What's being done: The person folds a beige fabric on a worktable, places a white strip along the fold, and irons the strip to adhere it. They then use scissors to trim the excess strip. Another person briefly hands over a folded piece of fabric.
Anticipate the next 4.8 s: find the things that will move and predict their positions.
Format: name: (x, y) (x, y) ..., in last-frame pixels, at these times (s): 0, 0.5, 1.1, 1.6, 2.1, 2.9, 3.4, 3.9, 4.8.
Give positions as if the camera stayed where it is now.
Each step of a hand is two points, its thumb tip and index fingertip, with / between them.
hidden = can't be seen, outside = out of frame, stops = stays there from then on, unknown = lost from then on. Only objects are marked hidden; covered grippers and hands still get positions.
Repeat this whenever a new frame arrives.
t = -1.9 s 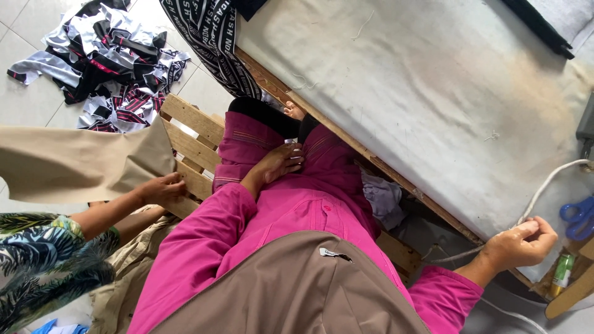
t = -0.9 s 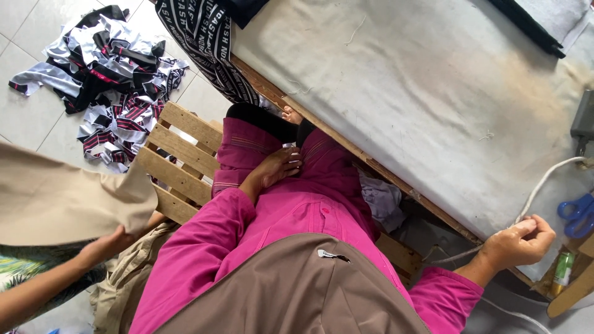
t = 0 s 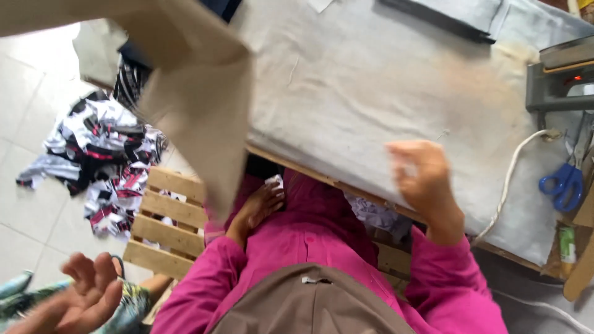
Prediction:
beige fabric piece: (190, 83) (190, 83) (190, 83) (190, 83) (190, 83) (190, 83) (194, 60) (200, 64) (175, 67)
left hand: (272, 185)/(279, 183) (274, 184)/(279, 183) (223, 167)/(223, 165) (207, 147)/(209, 140) (141, 112)/(140, 105) (86, 12)/outside (66, 15)/outside (85, 53)/(89, 36) (139, 32)/(137, 29)
right hand: (393, 162)/(392, 150) (351, 118)/(350, 117) (346, 122)/(344, 122) (348, 122)/(345, 122) (348, 123)/(345, 122) (349, 125)/(345, 121) (349, 124)/(344, 120) (350, 125)/(343, 121) (271, 96)/(268, 70)

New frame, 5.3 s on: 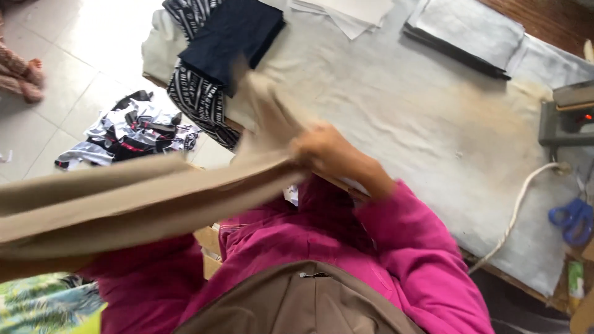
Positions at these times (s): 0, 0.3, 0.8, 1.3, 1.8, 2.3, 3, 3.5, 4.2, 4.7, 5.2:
beige fabric piece: (176, 199) (336, 223) (352, 178) (315, 149) (288, 161) (343, 191) (358, 167) (360, 160) (354, 158) stops
left hand: (119, 122)/(97, 113) (165, 96)/(146, 78) (264, 63)/(261, 71) (268, 56)/(264, 67) (251, 96)/(252, 99) (201, 43)/(203, 54) (333, 128)/(336, 105) (338, 130)/(337, 100) (329, 125)/(329, 97) (321, 117)/(320, 96) (321, 117)/(321, 95)
right hand: (301, 159)/(298, 153) (571, 284)/(536, 259) (531, 228)/(531, 241) (415, 225)/(432, 215) (364, 206)/(386, 192) (570, 238)/(553, 243) (496, 228)/(497, 210) (538, 249)/(561, 244) (524, 230)/(528, 229) (529, 233)/(530, 230) (533, 232)/(546, 225)

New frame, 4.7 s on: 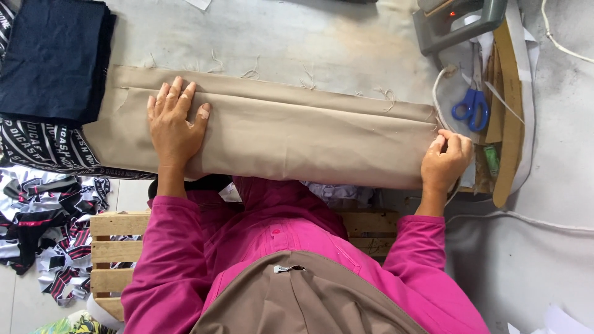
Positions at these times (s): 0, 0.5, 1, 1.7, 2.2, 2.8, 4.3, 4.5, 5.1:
long white strip: hidden hidden hidden hidden (78, 278) (9, 271) (233, 128) (240, 132) (248, 156)
left hand: (208, 107)/(194, 84) (207, 106)/(194, 82) (197, 104)/(173, 78) (193, 109)/(168, 85) (189, 212)/(204, 214) outside (210, 150)/(211, 146) (344, 162)/(341, 122) (363, 124)/(355, 124)
right hand: (441, 137)/(440, 134) (444, 134)/(451, 124) (468, 134)/(476, 124) (487, 97)/(495, 101) (416, 129)/(427, 114) (416, 130)/(424, 118) (363, 142)/(361, 131) (346, 146)/(345, 140) (461, 116)/(463, 109)

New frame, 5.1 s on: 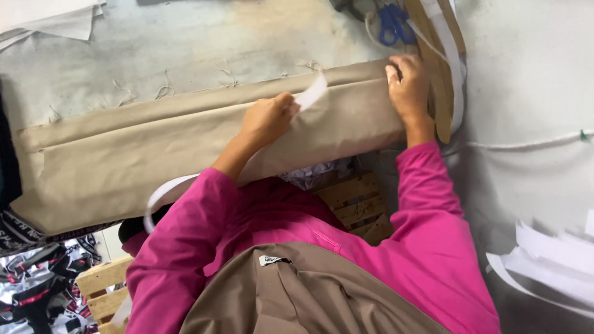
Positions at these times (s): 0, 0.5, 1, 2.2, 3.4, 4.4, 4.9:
beige fabric piece: (213, 144) (213, 144) (213, 144) (231, 136) (221, 143) stops
long white strip: (190, 178) (315, 101) (269, 100) (268, 122) (259, 112) (257, 98) (253, 98)
left hand: (295, 106)/(289, 109) (316, 108)/(307, 112) (256, 101)/(248, 105) (35, 140)/(24, 146) (210, 138)/(211, 114) (196, 109)/(197, 96) (196, 108)/(196, 96)
right hand: (388, 65)/(388, 57) (355, 79)/(353, 82) (395, 68)/(396, 70) (400, 67)/(406, 60) (392, 78)/(397, 68) (391, 70)/(400, 65) (395, 73)/(396, 65)

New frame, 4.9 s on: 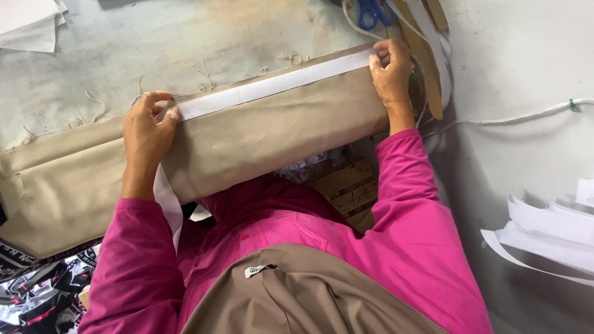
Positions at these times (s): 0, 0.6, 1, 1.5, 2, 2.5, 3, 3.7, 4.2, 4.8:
long white strip: (232, 96) (233, 96) (232, 97) (235, 97) (233, 98) (228, 99) (230, 99) (225, 101) (206, 108) (219, 102)
gray corded clothes iron: outside outside outside outside outside outside outside outside (276, 102) (327, 98)
left hand: (173, 113)/(172, 100) (173, 111)/(171, 97) (173, 112)/(170, 98) (175, 113)/(174, 99) (175, 114)/(171, 101) (176, 115)/(163, 102) stops
right hand: (376, 57)/(376, 49) (378, 53)/(374, 50) (372, 66)/(374, 55) (376, 62)/(370, 56) (376, 62)/(368, 57) (377, 63)/(369, 56) (381, 37)/(378, 26) outside (258, 98)/(288, 80) (313, 81)/(344, 69)

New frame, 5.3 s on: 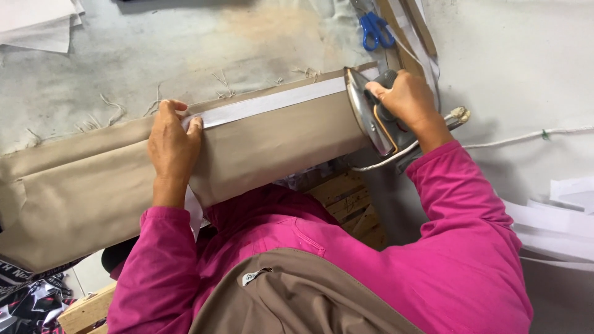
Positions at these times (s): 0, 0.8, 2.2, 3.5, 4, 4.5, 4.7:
long white strip: (246, 108) (242, 109) (149, 134) (134, 131) (61, 154) (322, 99) (315, 104)
gray corded clothes iron: (376, 111) (402, 114) (279, 114) (244, 121) (148, 145) (86, 156) (74, 160)
left hand: (197, 121)/(182, 109) (197, 119)/(182, 109) outside outside outside outside outside
right hand: (370, 87)/(396, 86) (390, 99)/(413, 101) (260, 109)/(288, 87) (214, 121)/(238, 99) (93, 153)/(124, 121) (14, 170)/(46, 129) outside/(35, 135)

